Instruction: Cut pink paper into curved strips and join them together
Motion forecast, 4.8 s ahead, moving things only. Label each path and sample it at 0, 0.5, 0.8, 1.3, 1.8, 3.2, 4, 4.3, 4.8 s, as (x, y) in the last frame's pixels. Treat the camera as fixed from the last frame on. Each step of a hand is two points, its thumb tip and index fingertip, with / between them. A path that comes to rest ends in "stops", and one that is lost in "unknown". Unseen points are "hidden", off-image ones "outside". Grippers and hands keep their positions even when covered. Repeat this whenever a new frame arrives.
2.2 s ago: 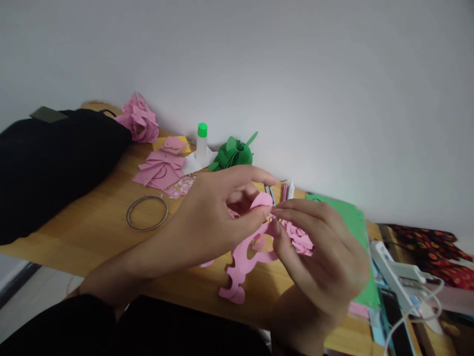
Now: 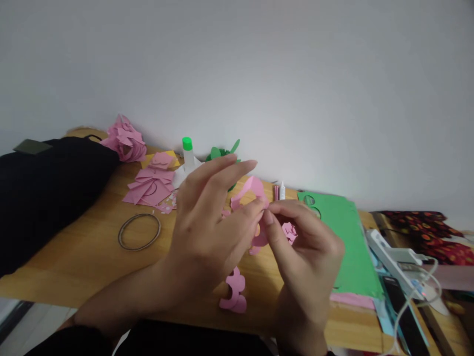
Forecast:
curved pink paper strip: (253, 190) (262, 198) (261, 198) (262, 200) (262, 200) (266, 201) (260, 215) (261, 217) (270, 193)
left hand: (247, 207)/(263, 204) (247, 211)/(261, 216) (247, 213)/(264, 217) (251, 208)/(269, 212) (250, 209)/(263, 218) (252, 210)/(270, 216) (246, 213)/(268, 189) (250, 210)/(263, 172) (251, 209)/(262, 207)
right hand: (266, 216)/(263, 215) (270, 229)/(264, 227) (270, 229)/(266, 226) (271, 231)/(267, 229) (270, 229)/(267, 229) (275, 230)/(268, 227) (271, 224)/(268, 222) (272, 222)/(269, 222) (272, 216)/(269, 215)

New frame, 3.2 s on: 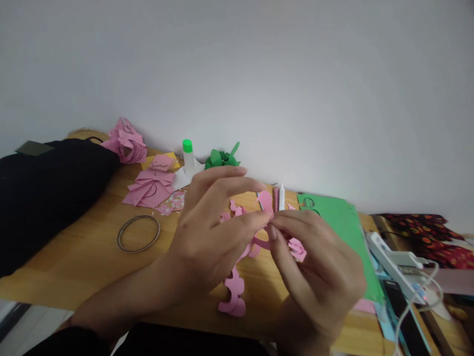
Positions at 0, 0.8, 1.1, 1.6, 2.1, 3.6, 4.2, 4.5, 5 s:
curved pink paper strip: (265, 204) (259, 218) (260, 220) (269, 196) (271, 195) (276, 203) (266, 210) (271, 210) (275, 198)
left hand: (251, 213)/(269, 219) (245, 216)/(267, 193) (249, 212)/(262, 175) (250, 212)/(261, 210) (252, 211)/(263, 213) (190, 181)/(196, 189) (200, 176)/(196, 182) (261, 226)/(256, 183) (252, 210)/(257, 174)
right hand: (274, 233)/(267, 230) (270, 227)/(267, 225) (271, 224)/(268, 225) (271, 219)/(268, 218) (269, 223)/(264, 219) (289, 211)/(284, 215) (281, 209)/(275, 212) (288, 205)/(286, 210) (273, 218)/(270, 223)

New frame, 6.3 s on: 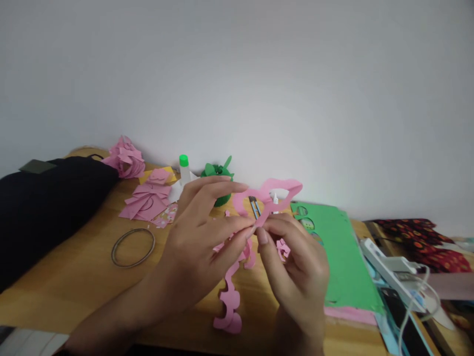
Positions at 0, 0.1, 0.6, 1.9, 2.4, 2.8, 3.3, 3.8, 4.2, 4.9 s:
curved pink paper strip: (267, 200) (268, 201) (270, 205) (247, 295) (255, 324) (250, 292) (245, 275) (265, 282) (273, 289) (269, 256)
layered stack of joined pink paper strips: (230, 299) (230, 299) (230, 299) (230, 299) (230, 299) (230, 299) (230, 299) (230, 299) (235, 301) (252, 273)
left hand: (246, 221)/(254, 227) (244, 221)/(255, 228) (242, 220)/(256, 228) (237, 270)/(235, 274) (264, 300)/(256, 303) (262, 267)/(246, 284) (256, 256)/(248, 270) (216, 330)/(220, 315) (220, 334)/(224, 327) (237, 297)/(242, 299)
right hand: (260, 236)/(250, 233) (261, 237)/(251, 235) (263, 239)/(255, 237) (254, 307)/(258, 319) (268, 318)/(265, 339) (246, 313)/(246, 315) (246, 286)/(244, 298) (263, 300)/(263, 307) (269, 307)/(269, 312) (267, 284)/(264, 278)

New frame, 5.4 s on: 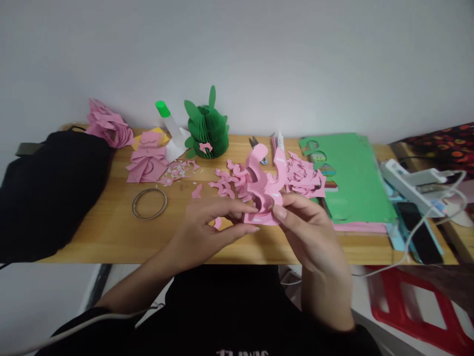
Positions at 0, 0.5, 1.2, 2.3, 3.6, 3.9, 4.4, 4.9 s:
curved pink paper strip: (277, 185) (278, 186) (277, 185) (287, 185) (275, 181) (274, 185) (276, 188) (277, 188)
layered stack of joined pink paper strips: (259, 192) (250, 192) (243, 186) (251, 185) hidden hidden hidden hidden
left hand: (255, 226)/(256, 217) (265, 229)/(263, 222) (262, 226)/(264, 226) (262, 224)/(269, 221) (256, 213)/(253, 204) (264, 213)/(266, 197) (265, 212)/(270, 203) (266, 212)/(268, 204)
right hand: (274, 210)/(279, 204) (271, 211)/(275, 207) (268, 209)/(270, 205) (265, 217)/(274, 206) (274, 206)/(274, 208) (275, 209)/(276, 211) (273, 211)/(277, 217) (271, 211)/(276, 218)

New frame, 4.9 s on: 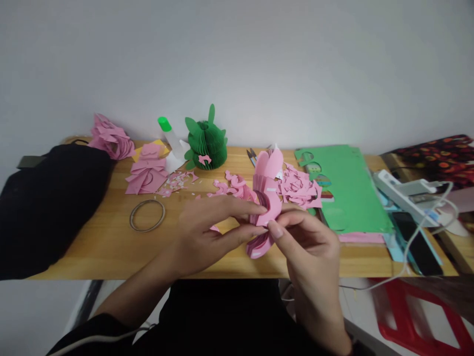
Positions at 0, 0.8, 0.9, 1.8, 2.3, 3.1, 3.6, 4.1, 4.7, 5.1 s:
layered stack of joined pink paper strips: (267, 204) (264, 200) (264, 199) (271, 212) (270, 225) (267, 230) (260, 212) (259, 207) (257, 215) (254, 212)
left hand: (263, 227)/(264, 219) (255, 212)/(263, 211) (255, 213)/(264, 212) (261, 226)/(263, 224) (263, 217)/(266, 188) (260, 214)/(261, 201) (249, 193)/(249, 186) (246, 185)/(246, 182) (259, 201)/(246, 164) (255, 199)/(246, 166)
right hand: (268, 225)/(273, 232) (265, 223)/(267, 221) (265, 224)/(268, 220) (278, 207)/(280, 209) (273, 214)/(275, 220) (266, 217)/(271, 225) (263, 215)/(272, 202) (254, 209)/(251, 208) (251, 207)/(246, 218) (246, 221)/(246, 217)

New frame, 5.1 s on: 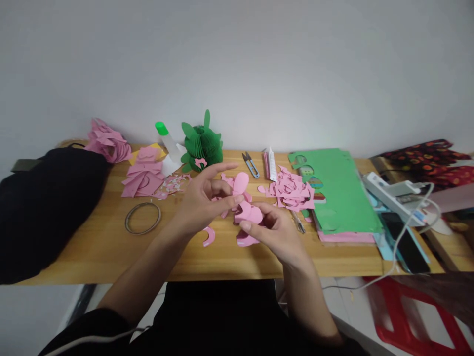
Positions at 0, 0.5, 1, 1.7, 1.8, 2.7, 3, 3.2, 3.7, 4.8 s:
layered stack of joined pink paper strips: (247, 212) (244, 203) (251, 196) (259, 208) (261, 209) (268, 216) (265, 212) (263, 202) (262, 197) (261, 207)
left hand: (247, 199)/(239, 168) (240, 189)/(229, 167) (247, 203)/(244, 191) (249, 223)/(255, 201) (250, 231)/(255, 201) (251, 244)/(259, 209) (242, 218)/(249, 215) (235, 209)/(248, 204) (234, 206)/(237, 202) (235, 216)/(242, 213)
right hand: (239, 220)/(239, 217) (237, 226)/(240, 219) (253, 215)/(250, 213) (277, 234)/(253, 226) (276, 225)/(254, 238) (279, 228)/(265, 250) (283, 220)/(266, 235) (281, 210)/(265, 223) (271, 215)/(263, 227) (260, 225)/(253, 217)

